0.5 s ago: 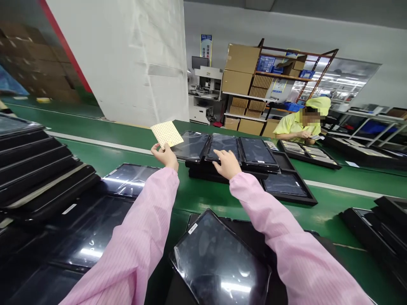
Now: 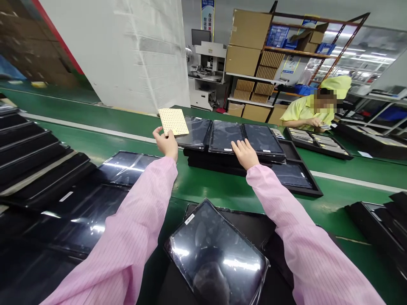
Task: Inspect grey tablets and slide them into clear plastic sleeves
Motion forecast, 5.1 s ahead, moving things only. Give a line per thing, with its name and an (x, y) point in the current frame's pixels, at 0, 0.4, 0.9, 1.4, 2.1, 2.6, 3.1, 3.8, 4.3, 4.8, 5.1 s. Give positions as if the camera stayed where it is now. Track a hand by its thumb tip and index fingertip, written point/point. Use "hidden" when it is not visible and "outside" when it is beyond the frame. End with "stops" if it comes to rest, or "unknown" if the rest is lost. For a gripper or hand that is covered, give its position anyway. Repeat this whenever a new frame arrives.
yellow sticker sheet: (174, 122) (184, 120) (200, 139) (198, 139) (195, 137) (197, 137) stops
grey tablet in clear sleeve: (216, 256) (216, 256) (216, 256) (216, 256) (216, 256) (216, 256) (216, 256) (219, 258) (224, 246) (231, 233) (244, 240)
grey tablet in clear sleeve: hidden hidden hidden hidden hidden hidden hidden (328, 275) (318, 277) (336, 285) (341, 293)
left hand: (169, 133)/(161, 129) (177, 131)/(172, 126) (189, 142)/(184, 134) (198, 162)/(212, 155) (188, 180)/(195, 169) (193, 188)/(200, 181) (191, 187)/(196, 182) (183, 235)/(177, 245) unknown
right hand: (237, 149)/(228, 143) (237, 153)/(231, 143) (233, 157)/(231, 143) (212, 150)/(208, 151) (186, 153)/(189, 151) (189, 145)/(191, 141) (196, 137)/(196, 138) (270, 274)/(266, 245) (357, 296)/(362, 304) outside (360, 304)/(358, 281)

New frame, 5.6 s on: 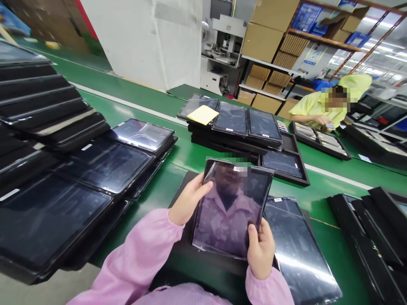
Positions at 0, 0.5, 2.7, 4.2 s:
grey tablet in clear sleeve: (231, 209) (223, 208) (252, 199) (271, 232)
grey tablet in clear sleeve: (299, 250) (299, 250) (292, 245) (311, 220)
left hand: (218, 184)/(219, 179) (206, 194)/(205, 204) (224, 154)/(216, 164) (251, 180)/(246, 171)
right hand: (249, 221)/(247, 214) (252, 213)/(234, 211) (297, 253)/(309, 246) (263, 134)/(271, 156)

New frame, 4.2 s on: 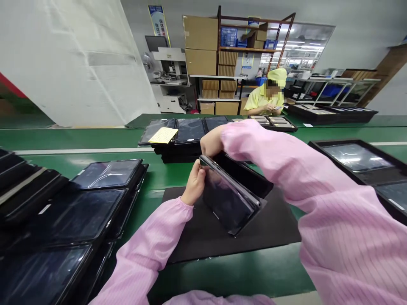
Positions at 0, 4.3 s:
grey tablet in clear sleeve: (229, 199) (227, 190)
grey tablet in clear sleeve: (247, 178) (242, 191)
left hand: (202, 169)/(206, 165) (215, 163)/(222, 178)
right hand: (199, 133)/(212, 147) (225, 191)/(229, 166)

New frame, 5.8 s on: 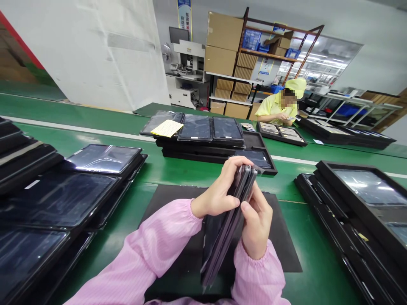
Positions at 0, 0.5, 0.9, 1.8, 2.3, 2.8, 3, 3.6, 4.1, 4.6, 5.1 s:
grey tablet in clear sleeve: (223, 223) (222, 228) (226, 240) (217, 207) (219, 206) (221, 203) (221, 202) (220, 196) (221, 196) (224, 192) (223, 187)
grey tablet in clear sleeve: (235, 225) (235, 230) (238, 241) (226, 208) (229, 206) (232, 203) (233, 202) (232, 189) (234, 190) (238, 187) (238, 183)
left hand: (246, 205)/(252, 167) (248, 194)/(251, 174) (253, 205)/(256, 185) (225, 154)/(236, 150) (228, 153)/(237, 148) (229, 151)/(237, 146) (228, 149)/(235, 145) (219, 149)/(223, 140) (219, 150)/(224, 141) (224, 150)/(225, 139) (226, 150)/(223, 140)
right hand: (241, 198)/(243, 174) (240, 204)/(245, 179) (252, 204)/(249, 193) (229, 193)/(230, 168) (235, 186)/(232, 167) (236, 184)/(231, 167) (237, 184)/(228, 170) (235, 182)/(222, 181) (236, 184)/(223, 186) (238, 184)/(231, 178) (238, 184)/(230, 181)

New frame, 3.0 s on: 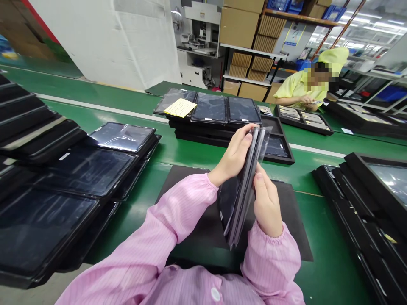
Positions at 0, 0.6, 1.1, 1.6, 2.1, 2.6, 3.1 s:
grey tablet in clear sleeve: (237, 188) (236, 182) (238, 182) (240, 178) (239, 173) stops
grey tablet in clear sleeve: (250, 189) (250, 176) (252, 177) (256, 174) (257, 170) stops
left hand: (249, 132)/(257, 127) (240, 131)/(243, 121) (240, 132)/(244, 123) (246, 132)/(245, 121) (248, 132)/(243, 121) (253, 135)/(245, 127) (250, 134)/(244, 127)
right hand: (257, 171)/(246, 155) (255, 169)/(239, 167) (255, 171)/(239, 172) (257, 171)/(248, 164) (256, 171)/(247, 167) (265, 189)/(247, 179) (261, 193)/(248, 178)

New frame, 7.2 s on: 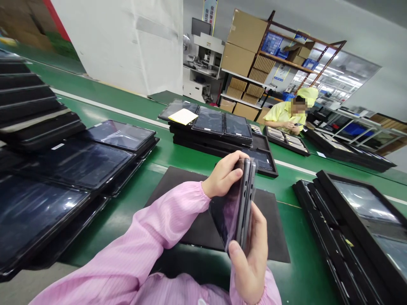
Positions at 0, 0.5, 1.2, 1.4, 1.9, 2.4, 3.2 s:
grey tablet in clear sleeve: (231, 206) (237, 192) (235, 189) (235, 189) (235, 194) (235, 204) (245, 208)
grey tablet in clear sleeve: (247, 206) (253, 191) (250, 189) (250, 189) (251, 192) (254, 203) (266, 207)
left hand: (244, 170)/(245, 167) (250, 154)/(249, 158) (246, 152)/(247, 156) (246, 152)/(247, 156) (248, 155)/(248, 160) (251, 168)/(251, 166) (263, 174)/(261, 168)
right hand: (232, 235)/(247, 199) (226, 216)/(250, 189) (225, 214)/(249, 188) (224, 215)/(249, 188) (246, 224)/(252, 194) (242, 236)/(251, 206) (259, 237)/(256, 210)

